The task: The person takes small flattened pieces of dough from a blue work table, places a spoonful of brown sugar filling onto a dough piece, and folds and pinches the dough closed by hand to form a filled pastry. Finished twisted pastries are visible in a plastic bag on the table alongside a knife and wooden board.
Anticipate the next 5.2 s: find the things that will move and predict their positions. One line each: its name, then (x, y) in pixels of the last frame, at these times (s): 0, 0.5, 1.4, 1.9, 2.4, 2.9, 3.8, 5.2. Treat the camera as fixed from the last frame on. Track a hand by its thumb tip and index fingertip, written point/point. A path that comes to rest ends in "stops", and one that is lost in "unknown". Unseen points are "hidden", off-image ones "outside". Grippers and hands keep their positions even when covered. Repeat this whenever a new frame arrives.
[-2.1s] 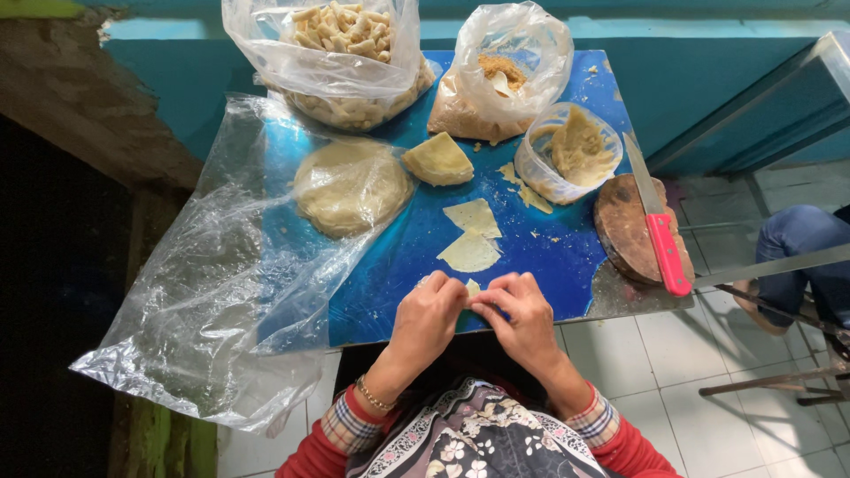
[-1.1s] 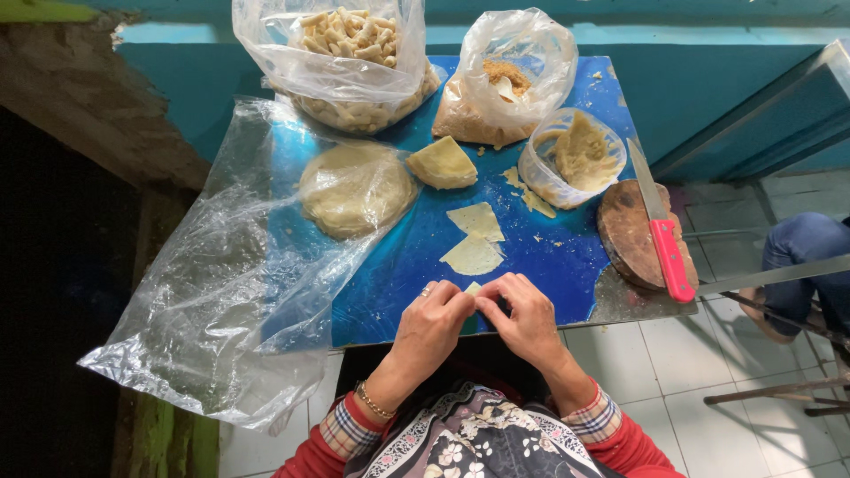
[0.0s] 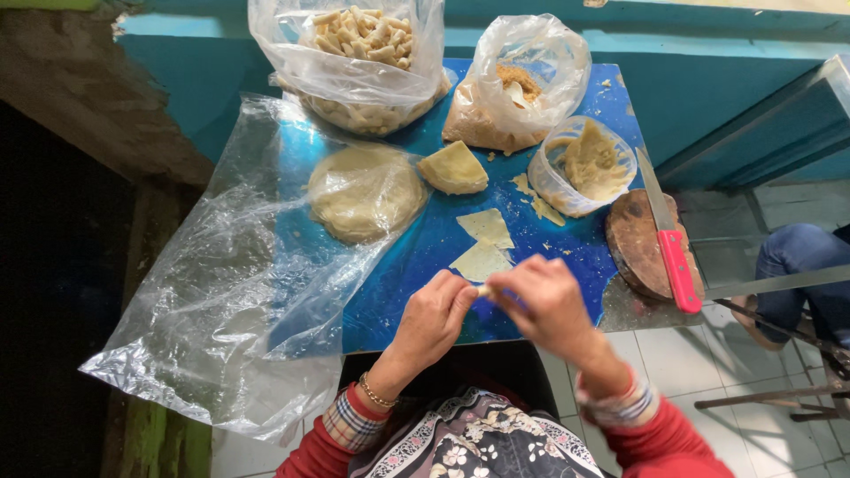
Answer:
small white plastic spoon: (515, 94) (515, 94) (515, 94) (515, 94) (529, 91) (543, 88) (500, 268) hidden
left hand: (475, 292)/(468, 291) (464, 290)/(459, 282) (469, 291)/(464, 287) (465, 287)/(461, 280) (461, 285)/(455, 277) (462, 285)/(459, 279) (472, 296)/(483, 278) (471, 278)/(465, 274)
right hand: (494, 291)/(494, 274) (512, 1)/outside (545, 243)/(526, 225) (547, 217)/(528, 206) (517, 91)/(525, 83) (560, 82)/(559, 87) (537, 277)/(525, 263) (503, 278)/(509, 272)

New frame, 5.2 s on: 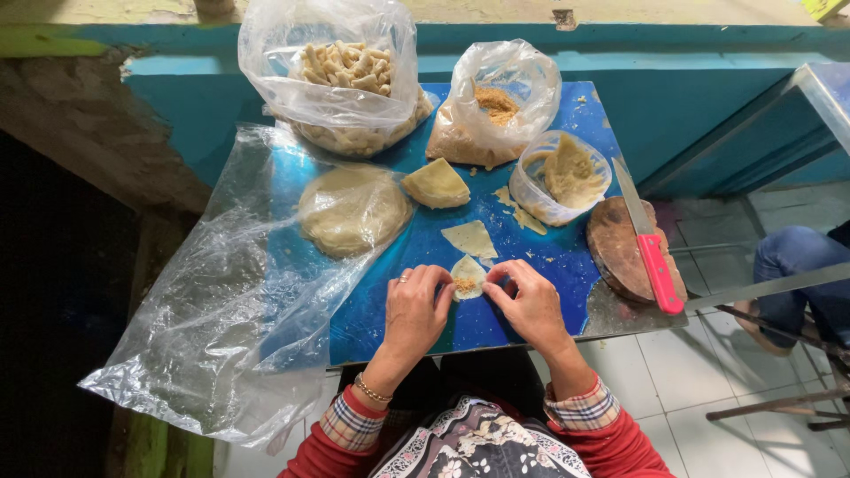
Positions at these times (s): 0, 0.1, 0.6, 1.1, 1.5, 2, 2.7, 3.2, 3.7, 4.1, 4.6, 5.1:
thin triangular dough wrapper: (467, 278) (468, 278) (466, 270) (469, 294) (466, 293) (466, 293) (470, 294) (465, 284) hidden hidden hidden hidden
thin triangular dough wrapper: (470, 239) (470, 239) (470, 239) (470, 239) (470, 239) (470, 239) (470, 239) (470, 239) (470, 239) (459, 239) (465, 264) (469, 281)
left hand: (452, 285)/(446, 282) (455, 286)/(450, 281) (461, 295)/(461, 287) (454, 305)/(459, 306) (455, 294)/(452, 282) (457, 302)/(457, 301) (453, 298)/(455, 298) (456, 288)/(458, 285) (436, 283)/(439, 273) (436, 282)/(433, 273) (448, 290)/(450, 276) (448, 287)/(444, 285)
right hand: (484, 285)/(491, 279) (482, 286)/(488, 278) (469, 301)/(470, 280) (473, 308)/(476, 303) (468, 313)/(467, 300) (469, 301)/(474, 293) (467, 301)/(471, 290) (471, 300)/(468, 280) (460, 141)/(461, 134) (445, 226)/(452, 214) (467, 285)/(472, 281) (584, 215)/(582, 202)

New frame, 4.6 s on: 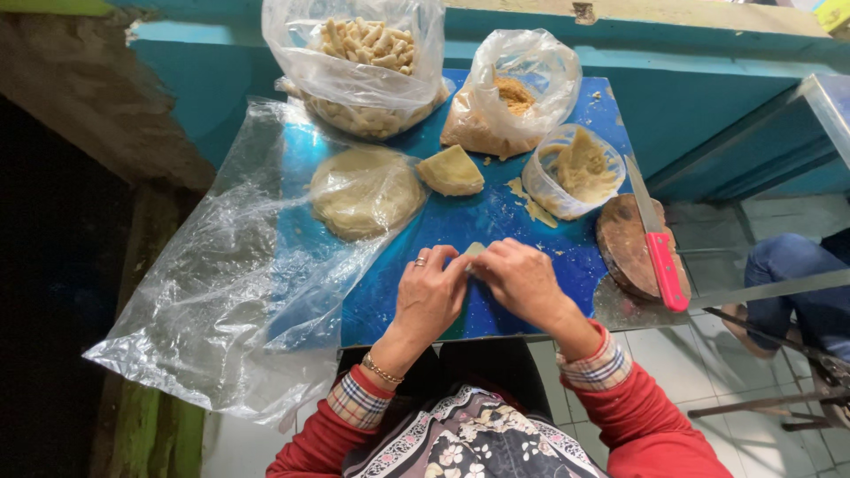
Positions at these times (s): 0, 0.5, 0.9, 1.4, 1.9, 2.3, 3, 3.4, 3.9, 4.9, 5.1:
thin triangular dough wrapper: (474, 252) (478, 269) stops
small white plastic spoon: hidden hidden hidden hidden hidden hidden hidden hidden (542, 121) (491, 260) (514, 233)
left hand: (462, 276)/(465, 262) (462, 273)/(458, 271) (460, 273)/(454, 276) (456, 274)/(450, 277) (452, 272)/(447, 275) (453, 277)/(451, 276) (464, 280)/(451, 281) (458, 271)/(448, 275) (456, 271)/(452, 270) (477, 286)/(483, 269) (456, 273)/(462, 255)
right hand: (479, 272)/(485, 269) (597, 210)/(596, 197) (576, 223)/(561, 210) (527, 247)/(496, 233) (566, 204)/(557, 183) (486, 73)/(487, 60) (517, 87)/(510, 88) (519, 84)/(508, 90) (562, 123)/(561, 122) (517, 256)/(518, 252) (543, 222)/(540, 221)

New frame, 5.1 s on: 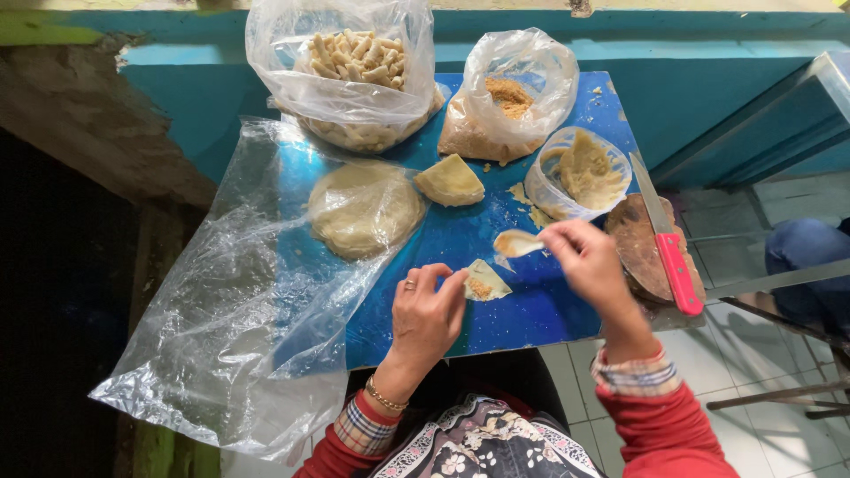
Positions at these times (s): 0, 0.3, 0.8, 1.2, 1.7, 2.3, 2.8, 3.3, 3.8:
small white plastic spoon: (518, 243) (547, 87) (523, 104) stops
left hand: (460, 292)/(465, 274) (451, 291)/(455, 284) (458, 290)/(451, 289) (467, 293)/(462, 289) (476, 301)/(475, 286) (472, 284)/(474, 285) (472, 274)/(468, 271) (482, 291)/(479, 294) (485, 287)/(482, 286)
right hand: (547, 232)/(544, 231) (571, 85)/(569, 87) (514, 272)/(521, 269) (508, 295)/(517, 286) (497, 297)/(502, 280) (483, 288)/(487, 279) (483, 291)/(482, 281) (492, 289)/(495, 283) (492, 285)/(494, 278)

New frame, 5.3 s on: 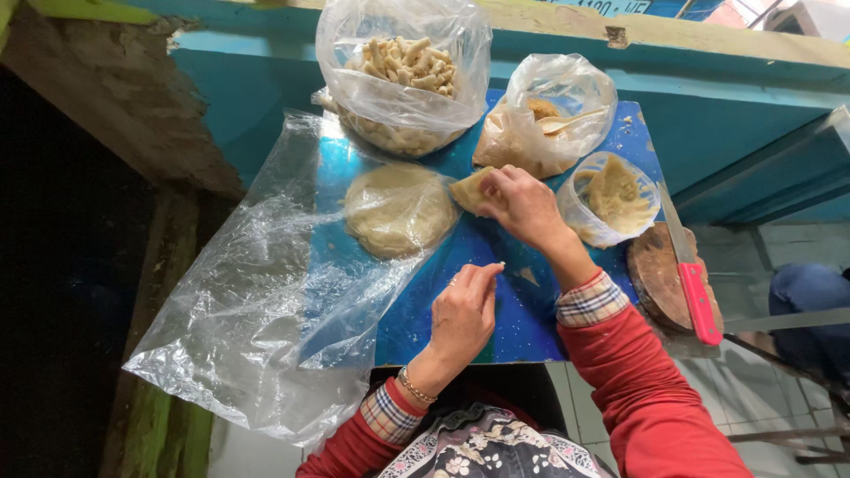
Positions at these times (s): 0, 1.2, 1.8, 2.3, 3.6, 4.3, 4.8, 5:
small bunch of dough wrappers: (474, 189) (526, 236) (502, 287) (497, 291) (476, 294) (476, 296) (488, 300) (490, 301)
left hand: (492, 283)/(498, 267) (497, 277)/(501, 262) (492, 281)/(500, 274) (493, 283)/(496, 278) (472, 287)/(469, 282) (472, 289)/(469, 284) (486, 292)/(483, 288) (489, 293)/(486, 290)
right hand: (482, 201)/(488, 187) (535, 239)/(532, 232) (527, 280)/(520, 273) (519, 283)/(516, 278) (516, 270)/(524, 267) (528, 276)/(534, 267) (533, 258)/(538, 256) (535, 252)/(539, 250)

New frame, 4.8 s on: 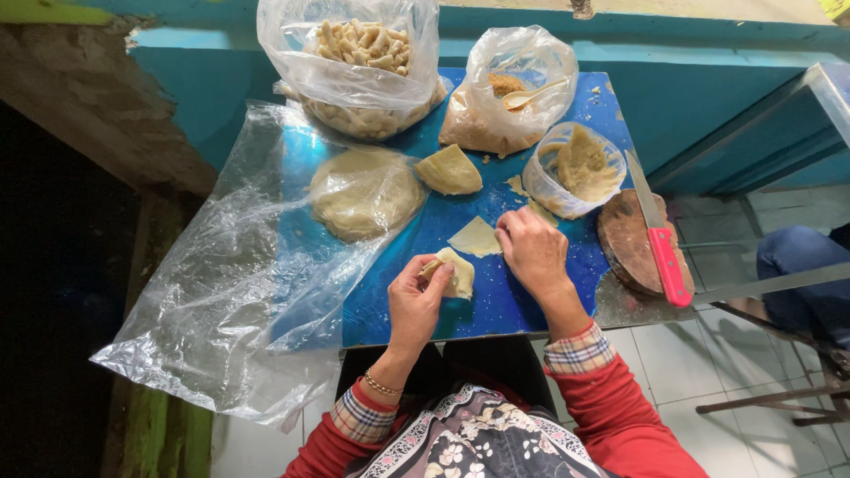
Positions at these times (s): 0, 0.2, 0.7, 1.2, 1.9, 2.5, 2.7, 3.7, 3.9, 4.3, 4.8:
small bunch of dough wrappers: (453, 274) (455, 274) (466, 278) (448, 279) (454, 283) (468, 279) (475, 282) (477, 300) (477, 301) (473, 302) (451, 298)
left hand: (450, 265)/(448, 262) (452, 266)/(450, 263) (470, 273)/(470, 266) (447, 268)/(449, 265) (443, 273)/(456, 269) (458, 288)/(465, 266) (470, 289)/(469, 269) (478, 300)/(469, 295) (472, 296)/(465, 291) (467, 291)/(459, 289) (454, 286)/(446, 286)
right hand: (498, 231)/(503, 228) (498, 224)/(503, 221) (480, 274)/(481, 266) (491, 246)/(493, 241) (483, 276)/(484, 255) (479, 286)/(480, 269) (488, 285)/(483, 274) (492, 300)/(479, 300) (493, 295)/(480, 293) (509, 281)/(497, 272) (520, 267)/(515, 263)

